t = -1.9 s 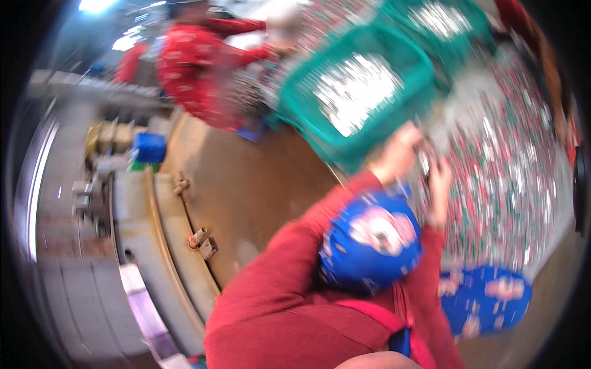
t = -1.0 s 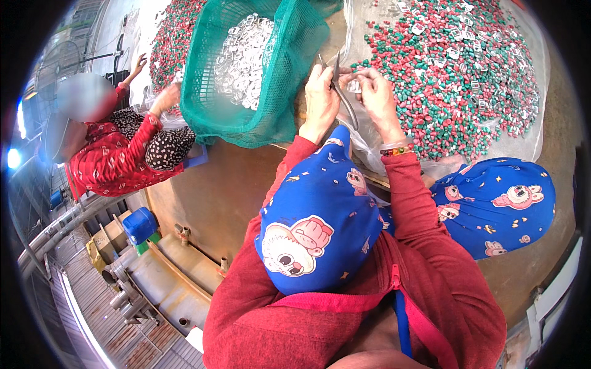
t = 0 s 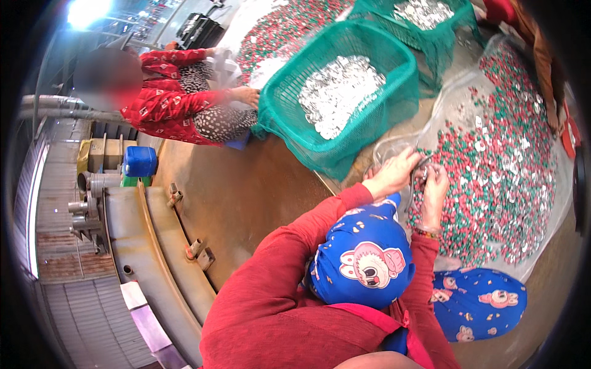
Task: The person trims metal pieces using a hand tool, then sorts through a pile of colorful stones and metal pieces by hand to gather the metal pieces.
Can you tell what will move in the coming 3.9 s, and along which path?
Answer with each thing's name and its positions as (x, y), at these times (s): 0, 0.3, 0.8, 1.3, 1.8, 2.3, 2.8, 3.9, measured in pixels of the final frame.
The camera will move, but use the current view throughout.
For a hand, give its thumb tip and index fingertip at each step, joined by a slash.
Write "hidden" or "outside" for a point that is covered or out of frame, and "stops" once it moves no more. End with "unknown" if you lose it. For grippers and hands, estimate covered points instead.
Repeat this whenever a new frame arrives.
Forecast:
metal cutting pliers: (413, 172) (411, 167) (413, 173) (416, 172) (414, 171) (414, 169) (412, 171) (410, 147)
left hand: (416, 171)/(420, 159) (416, 167)/(415, 160) (416, 172)/(418, 163) (420, 169)/(415, 159) (423, 176)/(419, 162) (422, 173)/(424, 161) (421, 177)/(417, 165) (416, 150)/(408, 144)

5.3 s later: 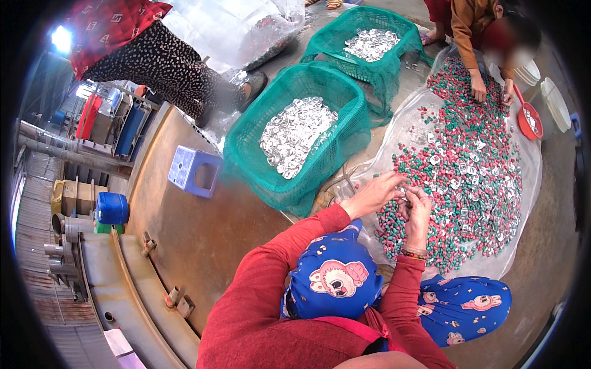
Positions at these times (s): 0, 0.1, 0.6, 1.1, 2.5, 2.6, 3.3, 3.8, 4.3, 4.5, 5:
few silver metal buckles: (403, 190) (402, 191) (394, 199) (401, 200) (396, 180) (391, 179) (377, 172) (382, 172) (375, 165) (383, 164) (428, 178)
left hand: (401, 193)/(402, 182) (401, 194)/(403, 184) (393, 190)/(393, 187) (395, 200)/(395, 194) (394, 185)/(397, 174) (388, 181)/(393, 173) (376, 174)/(379, 166) (378, 174)/(383, 169) (375, 167)/(380, 161) (380, 167)/(385, 158) (381, 172)/(388, 168)
right hand: (409, 189)/(405, 186) (410, 189)/(406, 185) (403, 193)/(399, 191) (408, 192)/(406, 189) (401, 183)/(400, 179) (395, 183)/(396, 179) (384, 177)/(384, 172) (387, 178)/(387, 174) (381, 173)/(383, 170) (388, 169)/(388, 166) (424, 170)/(421, 169)

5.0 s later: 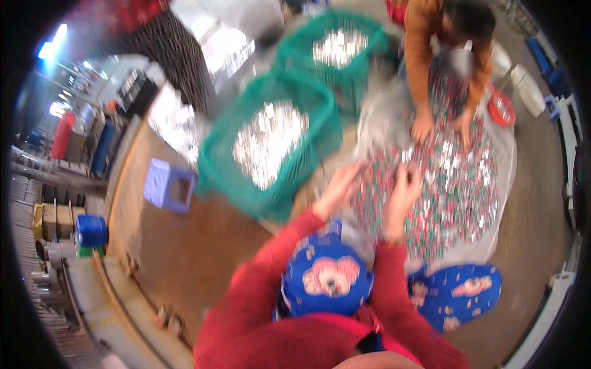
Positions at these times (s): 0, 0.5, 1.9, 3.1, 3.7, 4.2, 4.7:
bunch of silver metal buckles: hidden hidden (411, 202) (425, 207) (453, 231) (432, 221) (431, 219)
bunch of silver metal buckles: hidden hidden hidden hidden (429, 196) (408, 178) (417, 194)
left hand: (360, 171)/(367, 166) (352, 198)/(354, 187) (403, 190)/(406, 190) (408, 204)/(412, 200) (431, 197)/(431, 195) (414, 176)/(413, 179) (420, 196)/(414, 194)
right hand: (401, 164)/(399, 164) (318, 126)/(319, 89) (416, 203)/(411, 198) (422, 208)/(425, 210) (460, 221)/(455, 219) (426, 221)/(430, 223) (428, 219)/(433, 215)

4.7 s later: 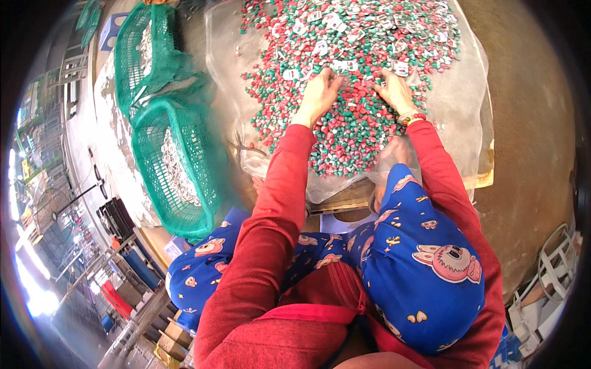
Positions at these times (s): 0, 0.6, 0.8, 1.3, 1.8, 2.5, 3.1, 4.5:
bunch of silver metal buckles: (381, 81) (363, 58) (340, 70) (372, 80) (359, 89) (339, 101) (176, 136) hidden
bunch of silver metal buckles: (331, 77) (287, 77) (306, 77) (300, 82) (312, 78) (336, 105) (178, 141) hidden
left hand: (335, 77)/(329, 80) (297, 77)/(283, 75) (315, 91)/(316, 82) (294, 78)/(305, 74) (317, 77)/(309, 74) (307, 84)/(336, 77) (177, 142)/(170, 118) (338, 98)/(333, 90)
right hand: (376, 84)/(380, 75) (359, 53)/(352, 38) (341, 79)/(329, 69) (369, 82)/(367, 70) (357, 82)/(356, 84) (337, 93)/(333, 71) (352, 91)/(343, 76) (409, 74)/(400, 67)

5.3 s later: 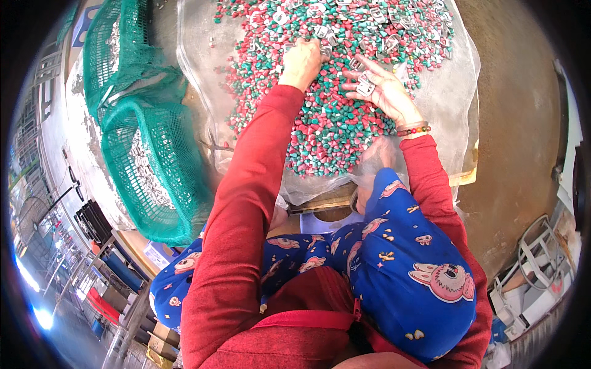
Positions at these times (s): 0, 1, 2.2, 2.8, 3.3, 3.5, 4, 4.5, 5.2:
bunch of silver metal buckles: (365, 85) (366, 77) (343, 84) (412, 87) (362, 71) (348, 81) (294, 103) hidden hidden
left hand: (330, 56)/(316, 47) (339, 72)/(330, 70) (340, 93)/(338, 86) (323, 64)/(310, 59) (281, 46)/(274, 44) (311, 48)/(306, 51) (273, 78)/(286, 66) (154, 157)/(146, 125) (289, 68)/(279, 32)
right hand: (368, 71)/(356, 57) (370, 76)/(360, 66) (348, 78)/(340, 90) (432, 83)/(413, 80) (357, 74)/(360, 68) (347, 83)/(350, 82) (321, 102)/(291, 90) (352, 63)/(341, 23) (346, 64)/(323, 38)

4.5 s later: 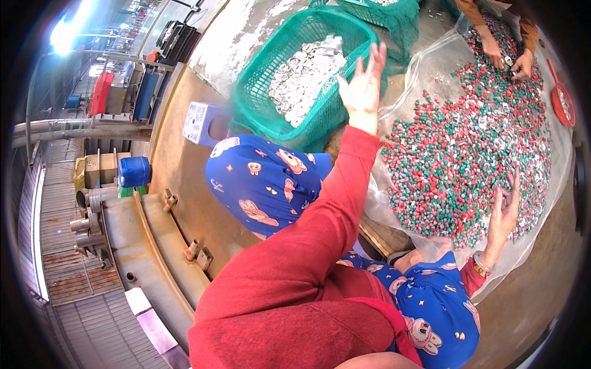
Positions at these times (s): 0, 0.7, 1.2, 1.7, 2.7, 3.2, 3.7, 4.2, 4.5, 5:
bunch of silver metal buckles: hidden hidden hidden hidden (457, 142) (449, 156) (458, 131) (457, 145) (449, 118) (450, 131)
left hand: (345, 72)/(369, 54) (447, 143)/(465, 120) (458, 178)/(471, 171) (461, 166)/(466, 154) (461, 136)/(458, 143) (456, 168)/(454, 157) (468, 136)/(469, 136) (460, 143)/(453, 138) (462, 106)/(464, 112) (451, 138)/(453, 128)
right hand: (502, 187)/(516, 168) (474, 179)/(480, 153) (467, 191)/(470, 180) (486, 186)/(483, 175) (465, 188)/(465, 195) (481, 186)/(486, 176) (483, 189)/(481, 194) (490, 181)/(488, 172) (463, 162)/(467, 156) (468, 189)/(480, 179)

